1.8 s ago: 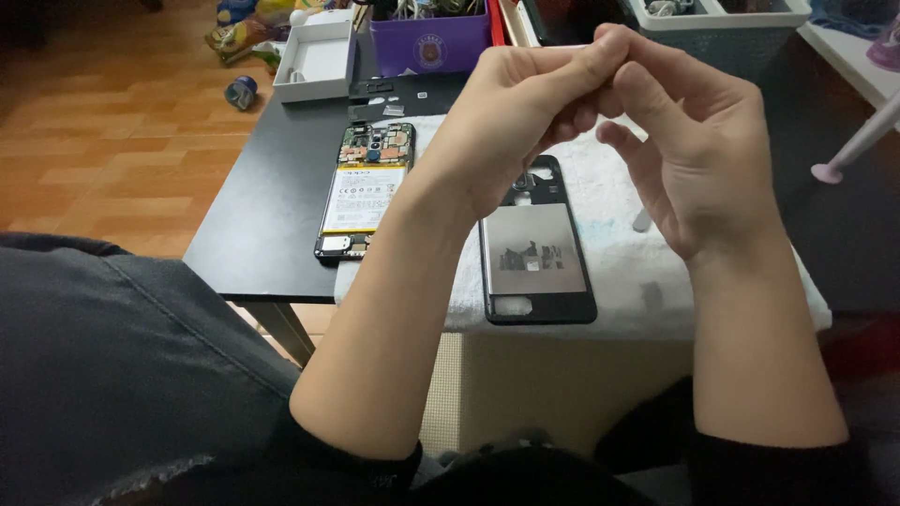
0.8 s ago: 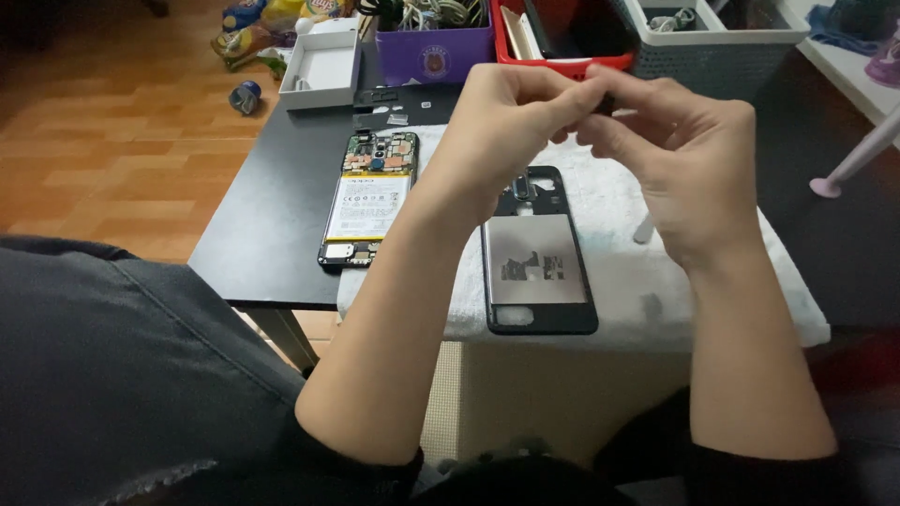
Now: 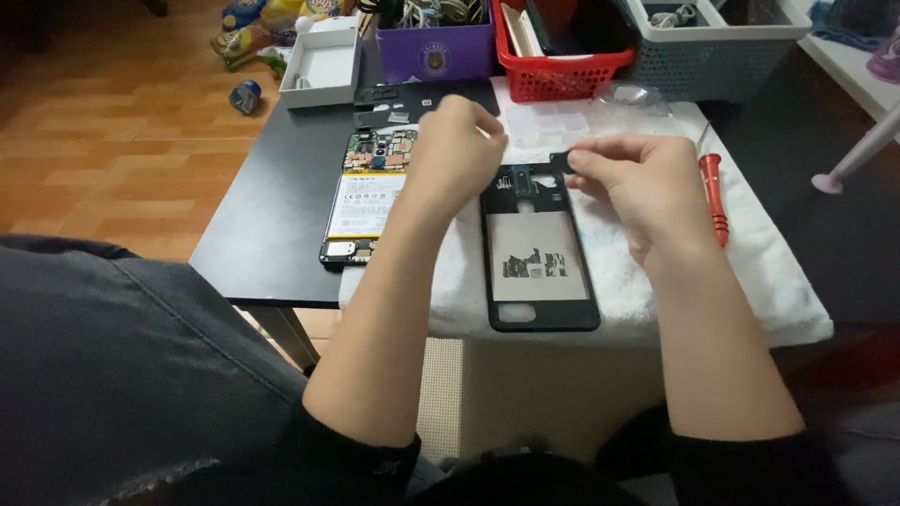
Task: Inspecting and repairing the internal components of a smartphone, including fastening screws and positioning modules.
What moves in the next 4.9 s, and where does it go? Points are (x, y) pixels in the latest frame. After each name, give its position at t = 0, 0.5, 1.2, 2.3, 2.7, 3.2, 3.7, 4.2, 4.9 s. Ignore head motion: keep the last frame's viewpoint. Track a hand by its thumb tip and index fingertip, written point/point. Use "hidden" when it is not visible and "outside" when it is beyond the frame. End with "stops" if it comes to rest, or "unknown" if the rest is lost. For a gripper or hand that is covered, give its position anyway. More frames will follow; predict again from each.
black phone mid-frame with silver sheet: (537, 252) (537, 252) (537, 252) (537, 252) (546, 262) (547, 262) (549, 253) (548, 235) (549, 226)
small flat black phone component: (561, 163) (541, 175) (542, 177) hidden hidden hidden hidden hidden hidden
left hand: (498, 140)/(501, 137) (513, 175)/(506, 160) (513, 175)/(507, 164) (531, 183)/(514, 165) (536, 209)/(517, 181) (554, 303)/(508, 192) (558, 228)/(537, 158) (560, 153)/(557, 156) (557, 116)/(556, 89)
right hand: (564, 157)/(570, 147) (548, 169)/(557, 160) (552, 175)/(555, 163) (547, 179)/(575, 169) (537, 187)/(566, 175) (547, 189)/(560, 211) (529, 143)/(561, 173) (574, 111)/(559, 137) (571, 131)/(579, 94)

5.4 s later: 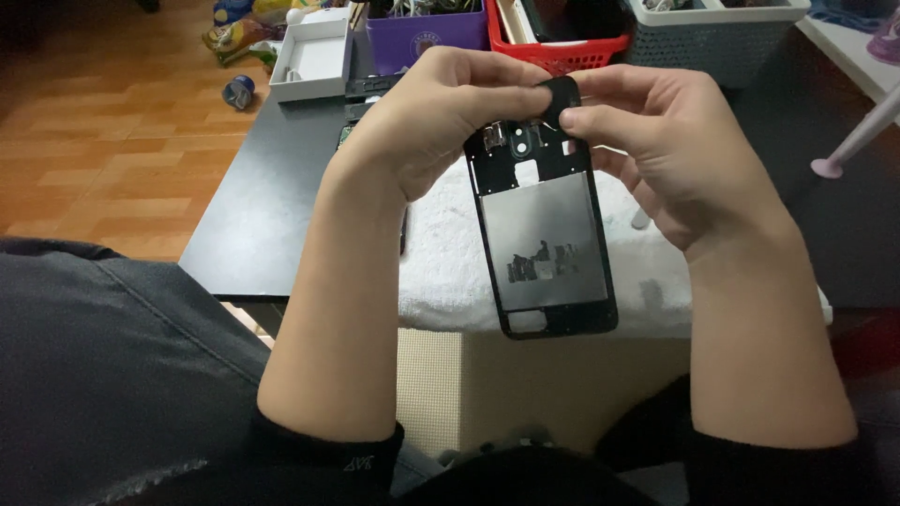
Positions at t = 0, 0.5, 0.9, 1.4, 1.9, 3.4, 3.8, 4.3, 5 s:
black phone mid-frame with silver sheet: (540, 216) (543, 213) (542, 209) (543, 210) (553, 209) (558, 216) (564, 210) (569, 208) (543, 209)
left hand: (548, 105)/(553, 93) (559, 97)/(559, 86) (566, 116)/(564, 81) (567, 111)/(567, 82) (563, 106)/(565, 81) (581, 102)/(571, 112) (578, 93)/(569, 102) (577, 99)/(563, 105) (558, 107)/(563, 113)
right hand: (568, 123)/(556, 91) (574, 115)/(558, 86) (576, 111)/(567, 87) (577, 112)/(570, 84) (583, 106)/(594, 57) (590, 111)/(604, 57) (583, 119)/(574, 112) (575, 106)/(574, 113) (578, 112)/(573, 99)

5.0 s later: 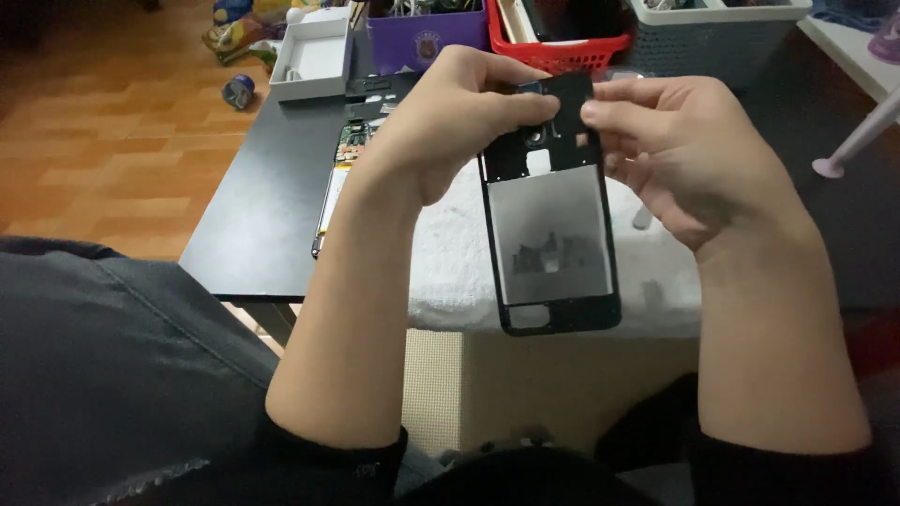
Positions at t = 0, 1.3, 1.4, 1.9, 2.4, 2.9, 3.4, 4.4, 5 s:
black phone mid-frame with silver sheet: (544, 209) (538, 146) (544, 140) (556, 114) (552, 120) (547, 113) (538, 119) (521, 182) (522, 212)
opened smartphone body with battery: (340, 186) (375, 193) (377, 189) (384, 159) (482, 139) (505, 143) (535, 133) (523, 183) (525, 210)
left hand: (560, 107)/(565, 113) (416, 195)/(342, 136) (418, 193)/(343, 137) (370, 134)/(351, 120) (503, 108)/(505, 110) (501, 95)/(524, 97) (508, 88)/(502, 98) (520, 154)/(538, 151) (528, 175)/(556, 148)
right hand: (580, 112)/(574, 99) (558, 143)/(546, 135) (569, 138)/(558, 129) (587, 122)/(575, 98) (579, 118)/(558, 96) (557, 106)/(554, 82) (545, 120)/(541, 90) (609, 116)/(606, 135) (589, 109)/(585, 153)

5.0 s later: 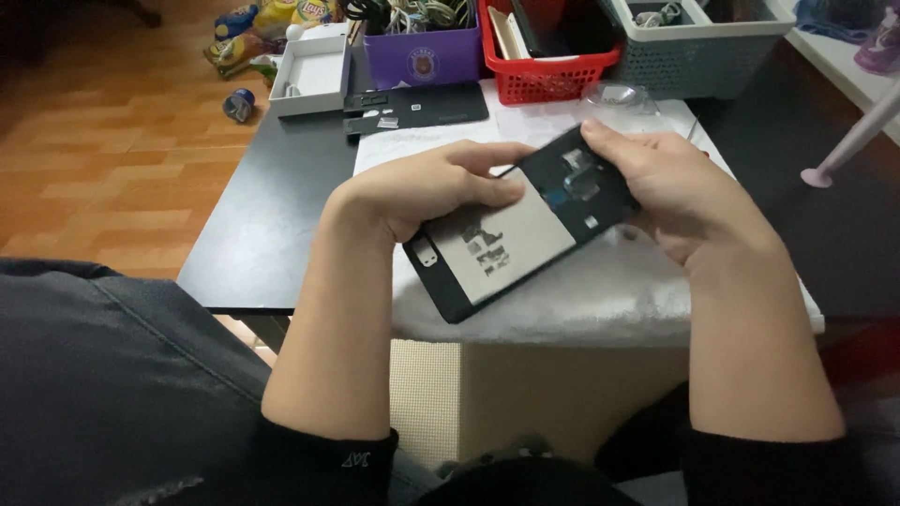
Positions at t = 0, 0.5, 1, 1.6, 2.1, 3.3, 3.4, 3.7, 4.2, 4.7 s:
black phone mid-frame with silver sheet: (517, 225) (531, 227) (506, 135) (478, 136) (474, 125) (485, 109) (490, 113) (470, 110) (471, 114) (481, 92)
opened smartphone body with battery: (517, 226) (531, 228) (506, 138) (478, 139) (474, 128) (489, 113) (494, 117) (470, 116) (471, 116) (481, 99)
left hand: (523, 189)/(550, 163) (539, 189)/(557, 160) (481, 119)/(474, 125) (484, 103)/(435, 121) (477, 91)/(441, 112) (455, 99)/(448, 113) (455, 102)/(441, 119) (458, 91)/(418, 103) (473, 102)/(445, 110) (471, 81)/(441, 84)
right hand: (581, 125)/(578, 167) (583, 119)/(587, 144) (556, 124)/(545, 180) (516, 161)/(524, 201) (526, 152)/(516, 185) (491, 128)/(479, 189) (491, 123)/(481, 190) (521, 122)/(530, 166) (556, 104)/(582, 132) (600, 60)/(551, 128)

